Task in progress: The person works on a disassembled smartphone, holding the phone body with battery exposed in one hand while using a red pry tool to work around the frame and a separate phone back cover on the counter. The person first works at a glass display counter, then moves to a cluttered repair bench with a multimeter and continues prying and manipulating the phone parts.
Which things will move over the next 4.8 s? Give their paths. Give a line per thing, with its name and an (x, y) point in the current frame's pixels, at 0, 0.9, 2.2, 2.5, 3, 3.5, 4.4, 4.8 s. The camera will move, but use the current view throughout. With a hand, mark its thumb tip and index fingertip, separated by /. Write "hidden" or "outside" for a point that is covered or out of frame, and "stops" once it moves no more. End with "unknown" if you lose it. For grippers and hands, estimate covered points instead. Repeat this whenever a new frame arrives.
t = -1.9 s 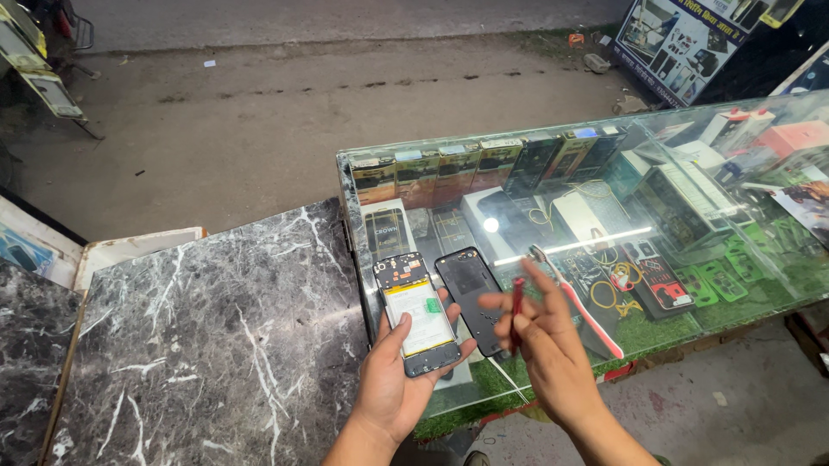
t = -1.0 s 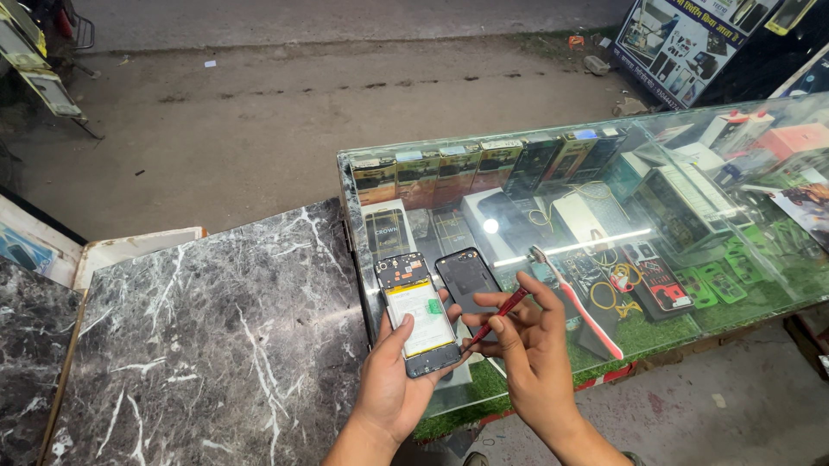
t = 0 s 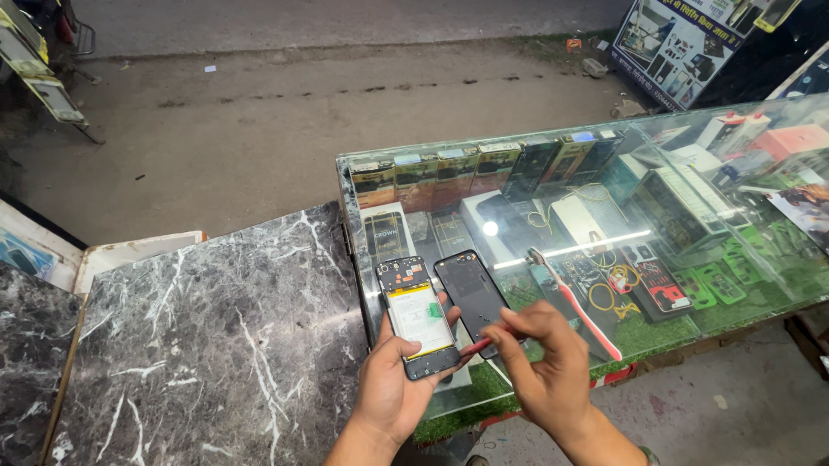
opened smartphone body with exposed battery: (417, 317) (415, 319) (420, 318) (416, 319) (415, 320) (414, 321) outside outside
red precision screwdriver: (478, 347) (479, 342) (569, 286) (568, 289) (562, 275) (548, 285) (395, 352) outside
black phone back cover: (474, 299) (474, 299) (474, 299) (474, 299) (474, 299) (481, 302) (299, 431) outside
left hand: (413, 346)/(420, 290) (413, 347)/(418, 289) (419, 351)/(425, 290) (416, 351)/(422, 289) (416, 352)/(417, 289) (415, 354)/(416, 289) outside outside
right hand: (493, 330)/(508, 310) (489, 336)/(510, 312) (543, 298)/(560, 274) (546, 297)/(567, 282) (532, 293)/(561, 272) (518, 306)/(543, 281) (373, 380)/(390, 348) outside

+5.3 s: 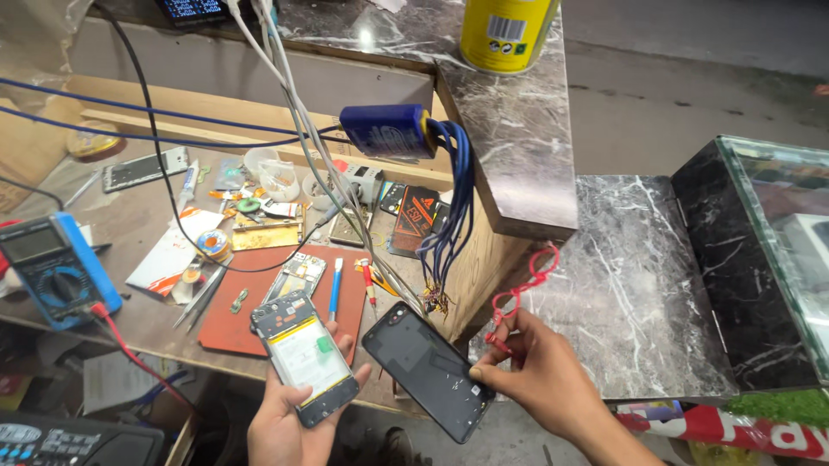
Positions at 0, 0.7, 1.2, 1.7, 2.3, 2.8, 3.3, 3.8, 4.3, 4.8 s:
opened smartphone body with exposed battery: (306, 357) (277, 356) (251, 323) (266, 303) (268, 302) (269, 298) (269, 297) (271, 296) (268, 296) (250, 304)
red precision screwdriver: (504, 349) (449, 387) (386, 365) (386, 313) (378, 314) (370, 319) (370, 319) (368, 318) (368, 321) (374, 310)
black phone back cover: (429, 370) (374, 386) (318, 353) (341, 299) (340, 288) stops
left hand: (307, 389)/(300, 322) (270, 384)/(279, 323) (238, 326)/(260, 297) (255, 303)/(268, 277) (260, 302)/(272, 278) (261, 299)/(270, 271) (260, 298)/(271, 270) (262, 297)/(271, 268) (257, 297)/(267, 269) (236, 312)/(260, 272)
right hand: (476, 371)/(499, 347) (421, 392)/(447, 382) (359, 369)/(381, 364) (364, 318)/(383, 317) (365, 303)/(381, 309) (358, 304)/(371, 310) (358, 303)/(371, 308) (356, 304)/(368, 309) (356, 306)/(367, 309) (373, 317)/(385, 288)

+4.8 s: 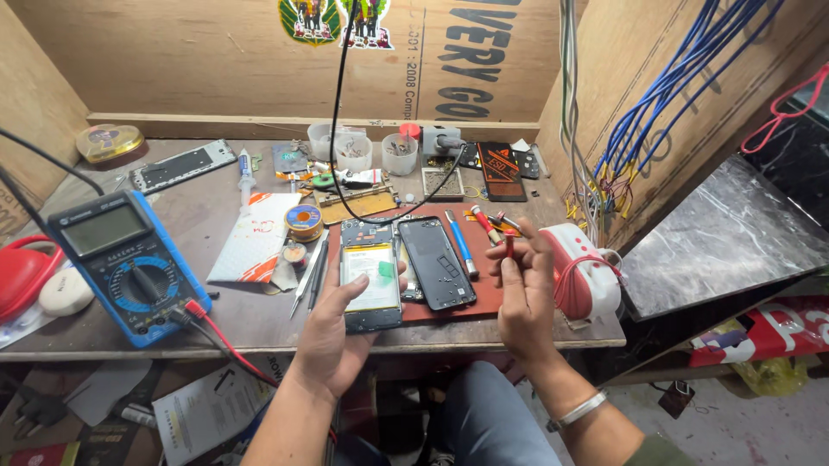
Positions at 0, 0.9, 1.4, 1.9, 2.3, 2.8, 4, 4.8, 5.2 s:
red precision screwdriver: (509, 252) (489, 262) (493, 260) (435, 285) (434, 284) (430, 283) (395, 298) (388, 297) (384, 302)
left hand: (365, 280)/(366, 241) (371, 286)/(373, 253) (342, 281)/(370, 257) (329, 279)/(376, 256) (327, 280)/(375, 258) (325, 280)/(373, 258) stops
right hand: (508, 261)/(521, 222) (497, 256)/(522, 232) (497, 257)/(528, 229) (440, 284)/(464, 245) (436, 284)/(463, 245) (434, 283)/(459, 245) (393, 302)/(395, 278) (389, 300)/(396, 271) (392, 294)/(393, 268)

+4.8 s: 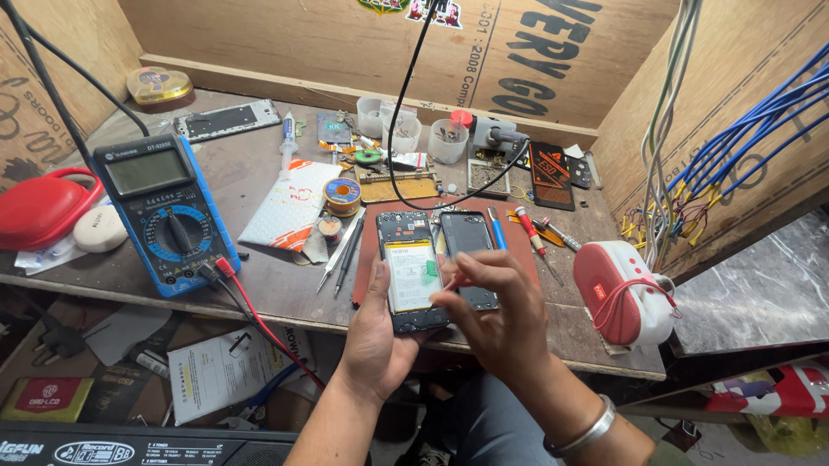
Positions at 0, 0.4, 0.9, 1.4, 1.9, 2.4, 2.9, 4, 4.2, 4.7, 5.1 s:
red precision screwdriver: (448, 290) (442, 294) (444, 295) (444, 298) (440, 294) (444, 299) (549, 259) (529, 271) (521, 272) (493, 283) (491, 283)
right hand: (447, 294)/(462, 265) (450, 288)/(457, 261) (441, 294)/(461, 264) (453, 285)/(462, 267) (445, 289)/(452, 266) (441, 287)/(455, 269) (532, 270)/(601, 226) (519, 282)/(569, 232) (510, 285)/(565, 235) (483, 297)/(531, 243) (479, 297)/(527, 243)

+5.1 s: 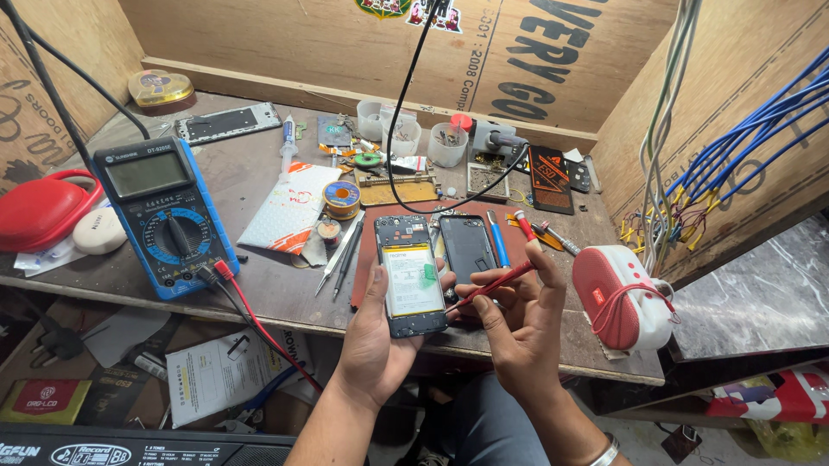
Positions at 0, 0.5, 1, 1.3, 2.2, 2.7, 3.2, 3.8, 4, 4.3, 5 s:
red precision screwdriver: (491, 286) (491, 287) (473, 295) (472, 286) (470, 290) (474, 293) (473, 299) (516, 269) (540, 261) (516, 261) (522, 266)
left hand: (374, 268)/(413, 247) (375, 268)/(412, 248) (385, 272)/(408, 245) (393, 279)/(404, 242) stops
right hand: (479, 301)/(528, 247) (481, 302)/(528, 247) (484, 302)/(496, 264) (489, 284)/(500, 259) (488, 285)/(498, 265) (484, 289)/(503, 265) (485, 281)/(503, 268) (500, 284)/(556, 235) (526, 272)/(587, 226) (505, 273)/(550, 226) (510, 277)/(569, 230)

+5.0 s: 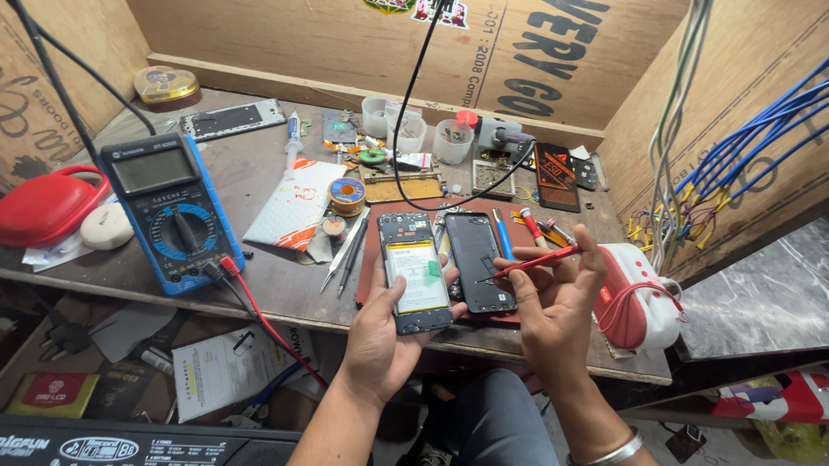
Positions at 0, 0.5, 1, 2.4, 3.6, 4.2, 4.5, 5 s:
red precision screwdriver: (528, 264) (477, 289) (472, 293) (472, 294) (452, 313) (455, 303) (451, 306) (493, 292)
right hand: (516, 275)/(576, 227) (466, 304)/(517, 245) (461, 311)/(505, 250) (464, 311)/(505, 254) (452, 314)/(470, 284) (452, 314)/(471, 285) (458, 312)/(468, 283) (480, 307)/(531, 256)

